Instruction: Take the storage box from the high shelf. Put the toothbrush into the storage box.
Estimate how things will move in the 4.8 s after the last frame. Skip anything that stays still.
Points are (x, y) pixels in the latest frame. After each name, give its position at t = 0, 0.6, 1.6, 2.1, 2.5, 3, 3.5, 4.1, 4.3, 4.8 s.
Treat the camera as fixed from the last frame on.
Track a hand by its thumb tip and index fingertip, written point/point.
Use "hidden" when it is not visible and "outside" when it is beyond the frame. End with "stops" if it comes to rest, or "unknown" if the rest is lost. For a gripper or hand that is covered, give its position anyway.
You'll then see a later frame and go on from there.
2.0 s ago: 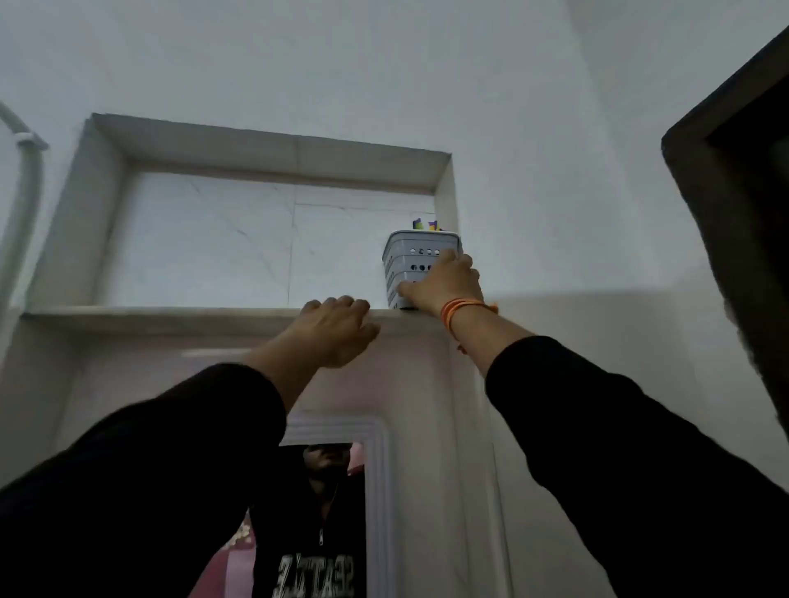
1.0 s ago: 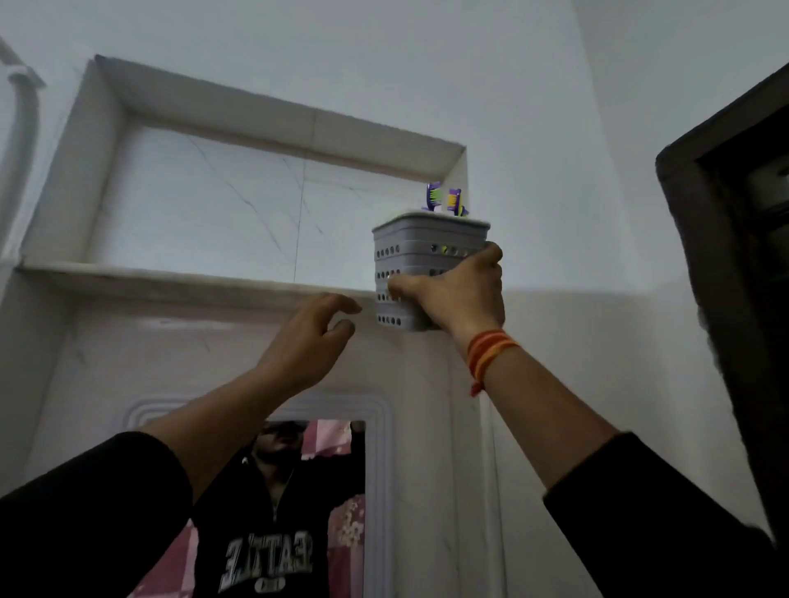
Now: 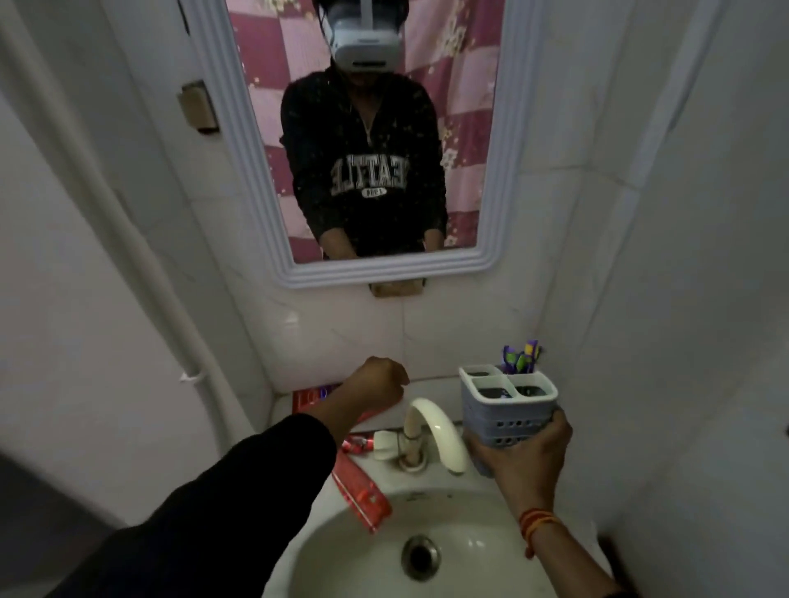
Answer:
gray storage box with white rim: (508, 413) (490, 439) (489, 441) (488, 432) (487, 433) (490, 444) (488, 432) stops
red toothbrush: hidden (393, 408) (511, 425) hidden hidden hidden hidden hidden hidden hidden
red toothbrush: hidden (323, 413) (319, 411) (317, 409) (434, 355) (506, 431) hidden hidden hidden hidden
red toothbrush: hidden hidden hidden (360, 439) (360, 439) (360, 439) (360, 439) (382, 425) (394, 393) (467, 424)
left hand: (397, 393)/(403, 386) (391, 405)/(390, 405) (510, 394)/(502, 395) (370, 403)/(372, 394) (440, 363)/(442, 348) (515, 427)/(513, 406) (363, 433)/(367, 419) (378, 430)/(372, 417) (392, 398)/(391, 386) (471, 394)/(470, 388)
right hand: (463, 442)/(538, 405) (460, 489)/(509, 441) (503, 441)/(497, 428) (496, 457)/(499, 425) (492, 454)/(499, 427) (473, 451)/(492, 420) (476, 465)/(501, 416) (480, 467)/(500, 423) (476, 466)/(500, 421) (475, 444)/(498, 425)

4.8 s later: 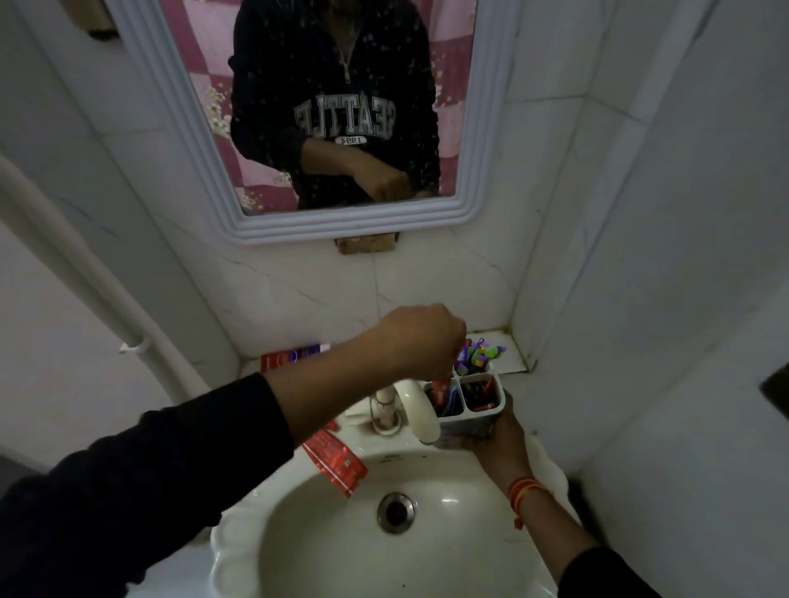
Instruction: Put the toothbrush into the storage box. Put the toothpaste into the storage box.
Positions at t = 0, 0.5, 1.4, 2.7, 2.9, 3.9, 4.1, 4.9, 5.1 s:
red toothpaste tube: (333, 460) (333, 460) (333, 460) (332, 457) (324, 437) (439, 369) (433, 366) stops
red and purple toothpaste tube with white cap: (293, 356) (293, 356) (293, 356) (293, 356) (293, 356) (293, 356) (294, 358) (295, 365) (325, 360)
red toothbrush: (330, 425) (330, 425) (334, 378) hidden hidden hidden hidden hidden hidden
left hand: (444, 361)/(443, 354) (327, 380)/(344, 374) (350, 359)/(351, 338) (295, 453)/(316, 424) (296, 439)/(309, 411) (432, 364)/(430, 361) (431, 350)/(421, 357) (308, 370)/(312, 349) (337, 373)/(332, 347)
right hand: (449, 409)/(474, 389) (459, 419)/(475, 384) (457, 403)/(476, 386) (442, 430)/(469, 393) (457, 410)/(475, 387) (459, 417)/(468, 388) (455, 419)/(469, 389) (464, 416)/(472, 387) (469, 409)/(475, 387)

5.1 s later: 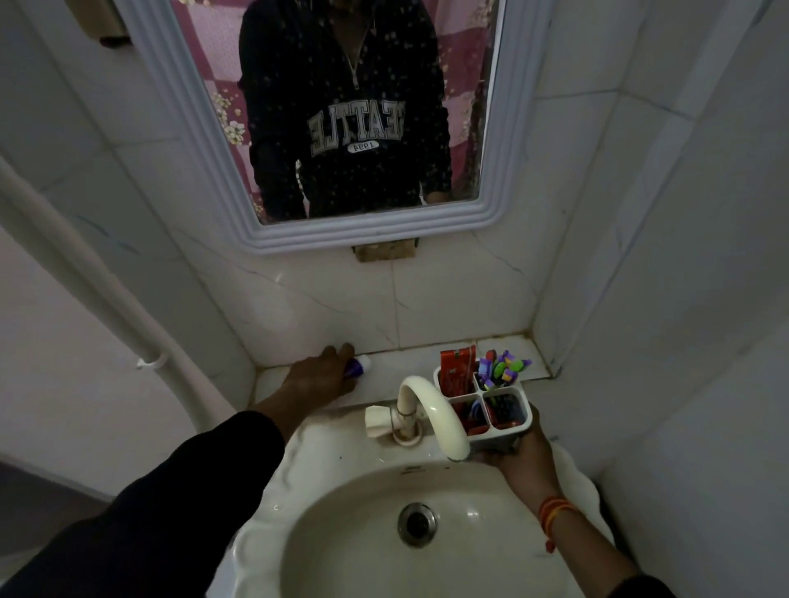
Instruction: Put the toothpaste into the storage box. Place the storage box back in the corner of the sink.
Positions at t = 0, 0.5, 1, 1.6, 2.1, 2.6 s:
gray storage box with white rim: (485, 411) (483, 409) (480, 411) (477, 409) (481, 408) (521, 337)
red and purple toothpaste tube with white cap: (343, 370) (446, 337) (456, 349) (455, 352) (463, 353) (463, 353)
left hand: (355, 383)/(349, 356) (437, 344)/(448, 317) (446, 354)/(447, 342) (439, 349)/(442, 342) (464, 328)/(443, 365) (483, 271)/(488, 294)
right hand: (494, 419)/(499, 397) (487, 409)/(494, 394) (496, 414)/(493, 398) (497, 409)/(495, 392) (481, 445)/(499, 403) (523, 377)/(541, 338)

